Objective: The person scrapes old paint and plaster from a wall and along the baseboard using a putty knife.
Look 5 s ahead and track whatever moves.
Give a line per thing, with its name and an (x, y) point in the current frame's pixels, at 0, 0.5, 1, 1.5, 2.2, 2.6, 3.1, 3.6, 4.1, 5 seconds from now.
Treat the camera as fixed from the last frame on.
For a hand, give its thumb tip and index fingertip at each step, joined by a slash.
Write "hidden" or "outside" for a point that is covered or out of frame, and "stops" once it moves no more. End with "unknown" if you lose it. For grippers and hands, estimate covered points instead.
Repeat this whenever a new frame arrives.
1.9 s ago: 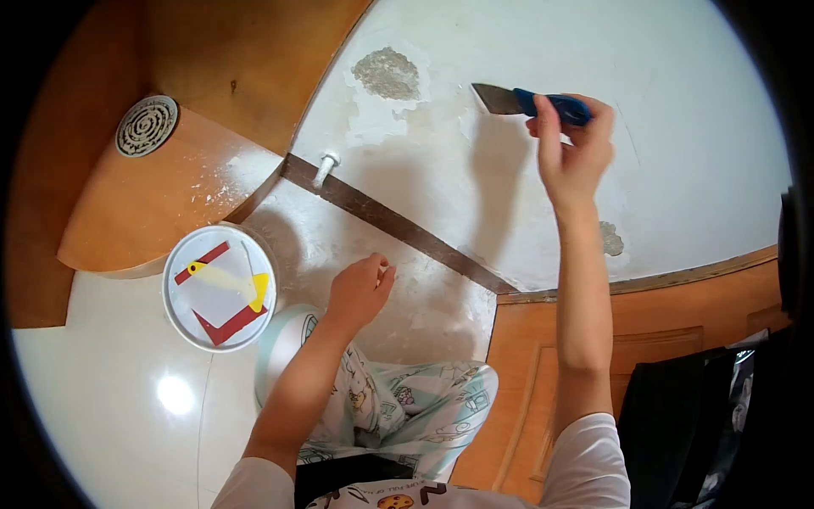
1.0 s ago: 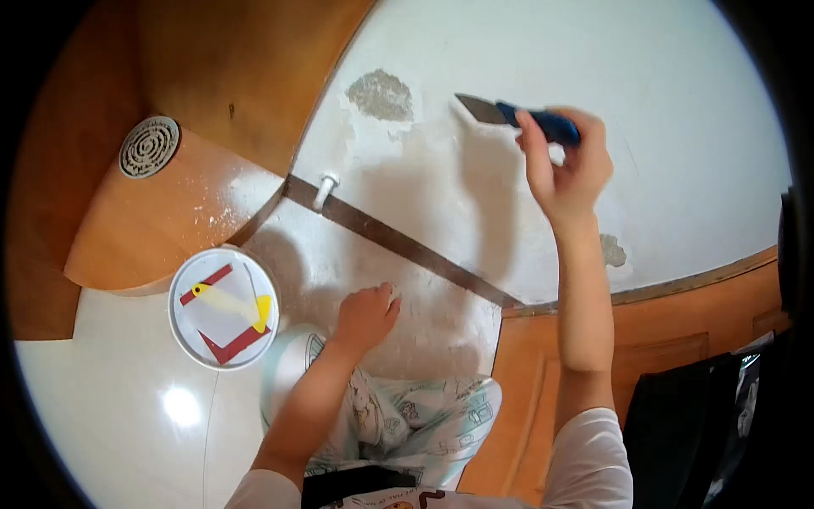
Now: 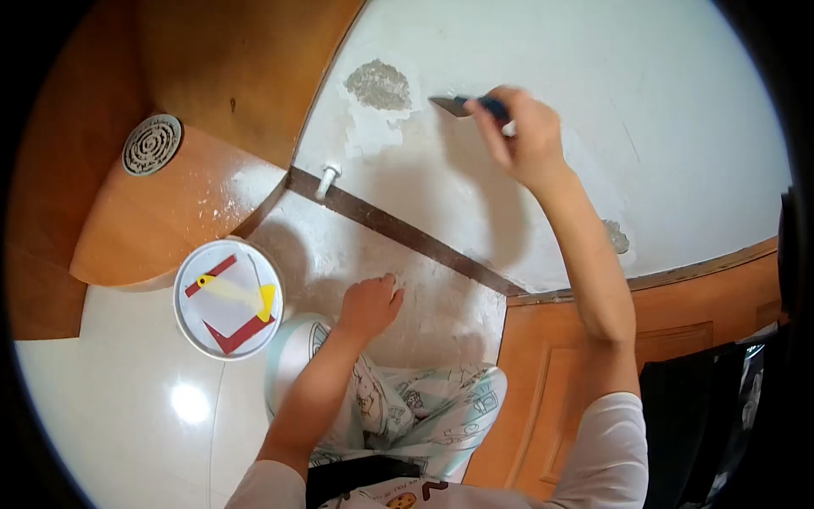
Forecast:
blue-handled putty knife: (468, 106) (472, 108) (500, 98) (497, 102) (496, 108) (499, 99) (497, 95) (468, 132) (484, 109) (452, 309)
left hand: (399, 292)/(390, 285) (398, 293)/(389, 287) (400, 291)/(390, 286) (398, 294)/(387, 287) (400, 293)/(389, 288) (398, 293)/(388, 286) (401, 294)/(389, 287) (400, 294)/(389, 288) (401, 294)/(387, 291) (178, 367)/(166, 363)
right hand: (472, 106)/(488, 107) (479, 105)/(497, 96) (506, 96)/(530, 95) (500, 104)/(522, 100) (506, 102)/(528, 99) (504, 103)/(527, 98) (508, 92)/(532, 86) (472, 132)/(489, 124) (492, 108)/(513, 109) (464, 306)/(471, 302)

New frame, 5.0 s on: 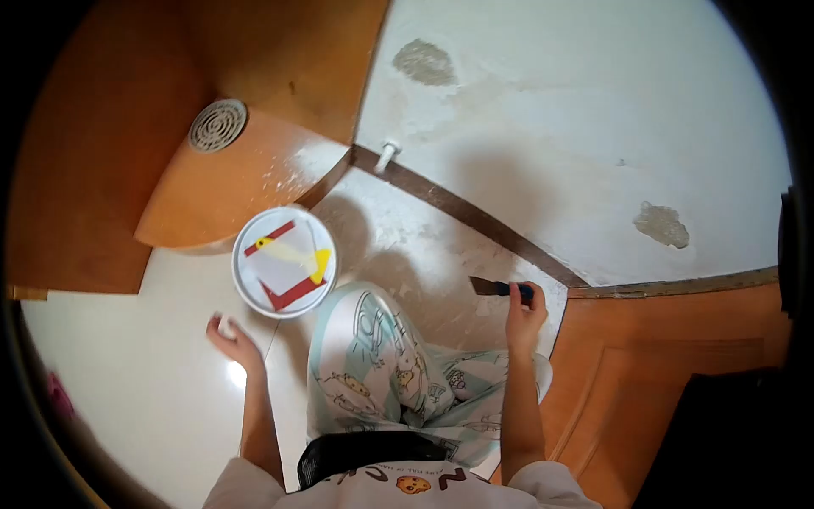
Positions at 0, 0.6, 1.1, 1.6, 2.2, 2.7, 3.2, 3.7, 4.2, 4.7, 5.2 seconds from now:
blue-handled putty knife: (502, 289) (519, 77) (486, 71) (478, 59) (473, 65) (479, 61) (489, 51) (467, 75) (481, 51) (459, 65) (465, 76)
left hand: (229, 322)/(219, 317) (245, 337)/(228, 341) stops
right hand: (515, 287)/(522, 283) (598, 73)/(575, 66) (579, 72)/(531, 101) (544, 28)/(518, 63) (553, 51)/(525, 94) (531, 36)/(520, 66) (561, 17)/(538, 57) (525, 40)/(503, 69) (535, 9)/(510, 49) (512, 23)/(493, 55) (514, 27)/(499, 67)

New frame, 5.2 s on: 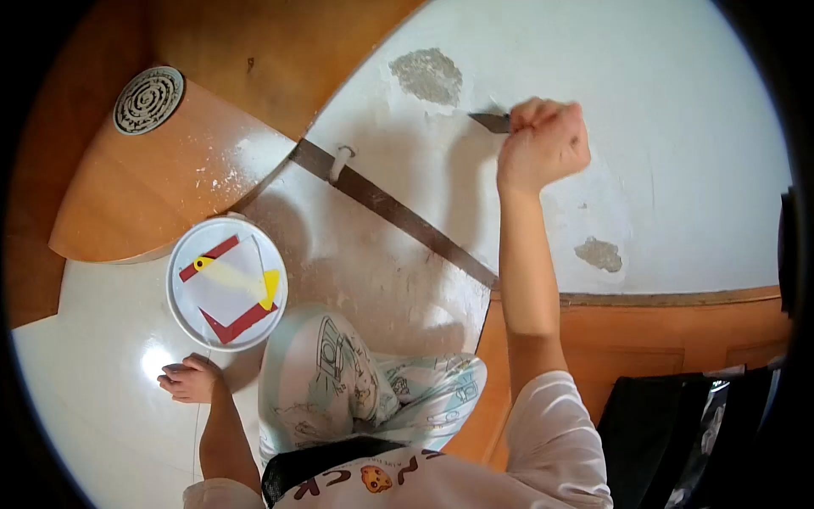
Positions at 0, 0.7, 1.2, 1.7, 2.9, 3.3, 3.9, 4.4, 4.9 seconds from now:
blue-handled putty knife: (502, 123) (508, 124) (506, 125) (486, 126) (491, 126) (491, 122) (487, 126) (450, 131) (451, 124)
right hand: (577, 99)/(542, 129) (579, 110)/(546, 130) (566, 97)/(534, 120) (553, 109)/(522, 127) (557, 103)/(527, 133) (558, 105)/(534, 132) (538, 103)/(505, 120) (514, 105)/(489, 136) (518, 111)/(481, 131)

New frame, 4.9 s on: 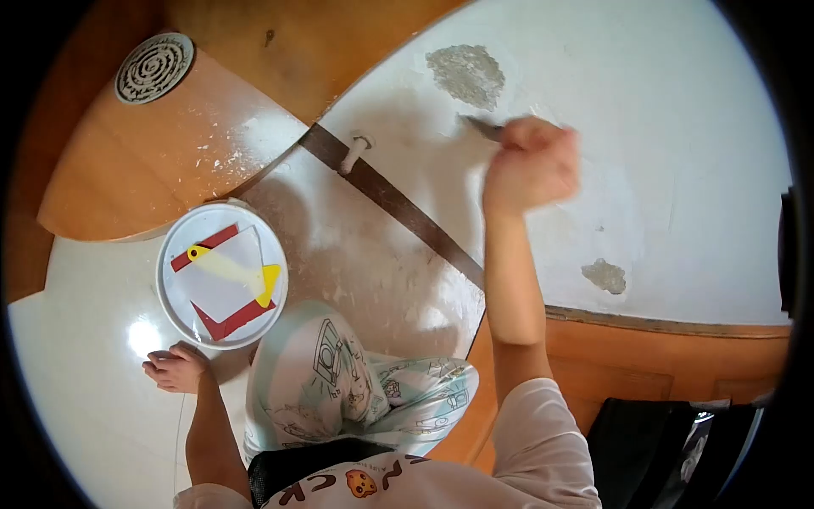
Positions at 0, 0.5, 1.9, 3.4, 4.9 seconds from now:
blue-handled putty knife: (495, 132) (483, 122) hidden (420, 324) (605, 239)
right hand: (570, 131)/(526, 145) (553, 111)/(518, 147) (610, 139)/(568, 150) (444, 310)/(439, 310) (634, 263)/(608, 260)

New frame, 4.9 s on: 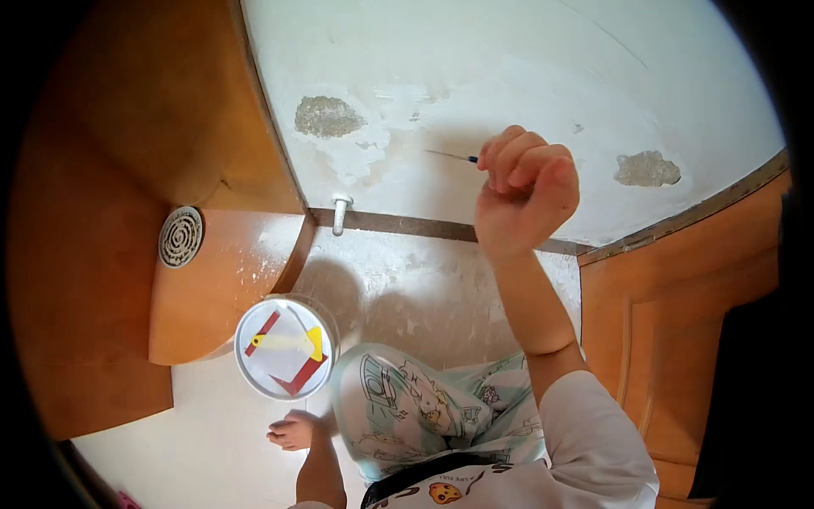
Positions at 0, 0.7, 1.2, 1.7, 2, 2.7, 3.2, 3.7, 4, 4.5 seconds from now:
blue-handled putty knife: (471, 159) (457, 133) (447, 141) (482, 138) (526, 167) (500, 143) (512, 148) (528, 154) (545, 144) (572, 317)
left hand: (282, 418)/(269, 424) (282, 419)/(269, 426) (282, 421)/(268, 426) (285, 421)/(274, 427) (243, 398)/(241, 388) (430, 247)/(431, 236) (423, 244)/(423, 234) (426, 242)/(425, 234) (434, 242)/(435, 238) (411, 339)/(401, 332)
right hand: (541, 151)/(513, 174) (514, 128)/(503, 160) (483, 109)/(470, 139) (520, 123)/(507, 139) (527, 141)/(514, 160) (546, 139)/(532, 171) (559, 133)/(541, 164) (534, 121)/(527, 159) (523, 112)/(524, 142) (576, 308)/(575, 303)

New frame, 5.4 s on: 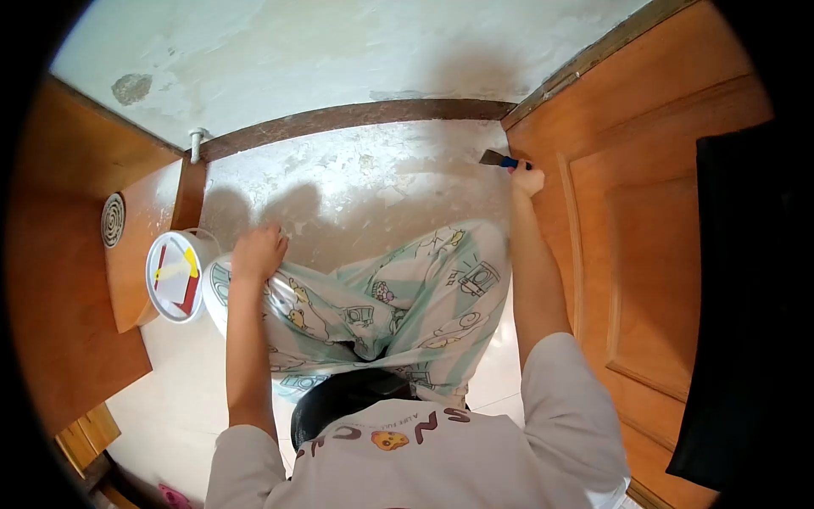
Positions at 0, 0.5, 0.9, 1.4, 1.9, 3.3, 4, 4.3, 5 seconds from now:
blue-handled putty knife: (505, 162) (440, 136) (303, 167) (326, 174) (318, 156) (478, 92) (488, 122) (475, 140) (504, 130)
left hand: (284, 240)/(274, 235) (291, 236)/(284, 229) (289, 236)/(281, 234) (292, 237)/(285, 235) (282, 265)/(279, 261) (401, 250)/(402, 239) (401, 250)/(403, 237) (401, 250)/(403, 238) (406, 245)/(404, 239)
right hand: (519, 158)/(518, 162) (458, 128)/(456, 135) (312, 154)/(314, 156) (330, 192)/(330, 186) (323, 147)/(327, 135) (464, 85)/(475, 87) (496, 123)/(501, 126) (486, 143)/(491, 144) (499, 133)/(502, 130)

